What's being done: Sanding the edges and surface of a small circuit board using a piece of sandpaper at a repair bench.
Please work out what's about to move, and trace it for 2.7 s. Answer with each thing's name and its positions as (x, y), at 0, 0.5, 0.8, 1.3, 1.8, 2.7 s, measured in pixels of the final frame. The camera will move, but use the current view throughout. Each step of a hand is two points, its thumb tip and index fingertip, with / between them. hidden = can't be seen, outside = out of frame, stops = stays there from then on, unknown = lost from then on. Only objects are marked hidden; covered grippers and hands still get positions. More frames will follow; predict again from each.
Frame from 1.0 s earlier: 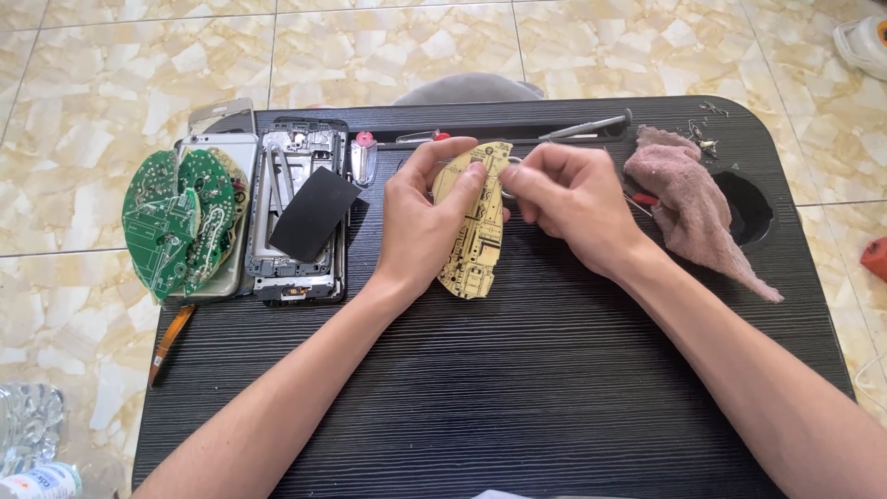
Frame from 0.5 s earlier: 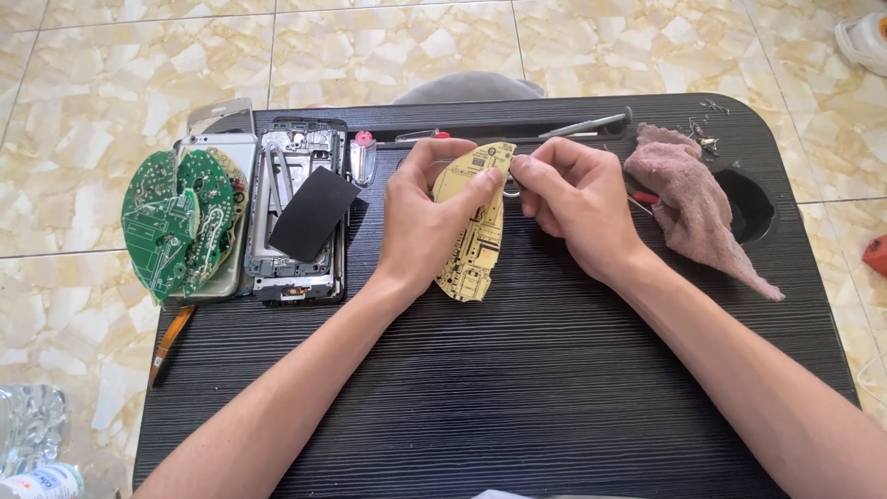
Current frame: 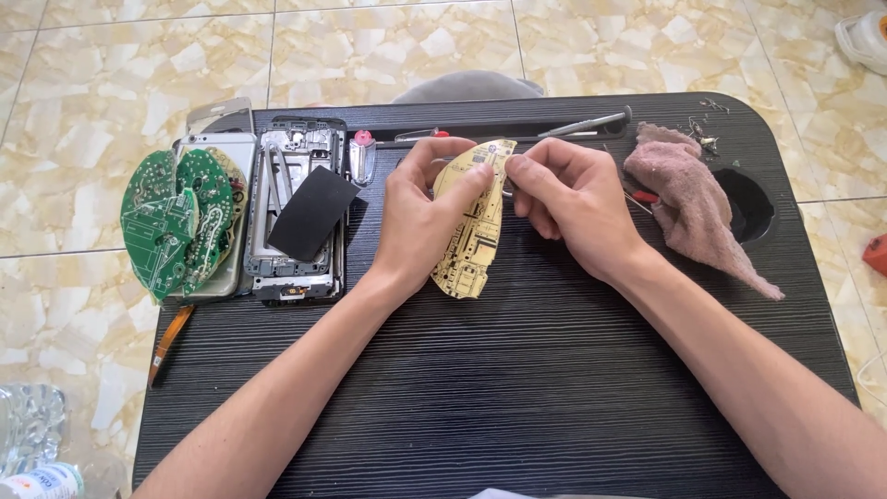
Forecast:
right hand: (514, 158)/(509, 179) (507, 169)/(507, 190) (509, 168)/(509, 190) (507, 169)/(506, 189) (503, 183)/(507, 201) (504, 169)/(512, 193)

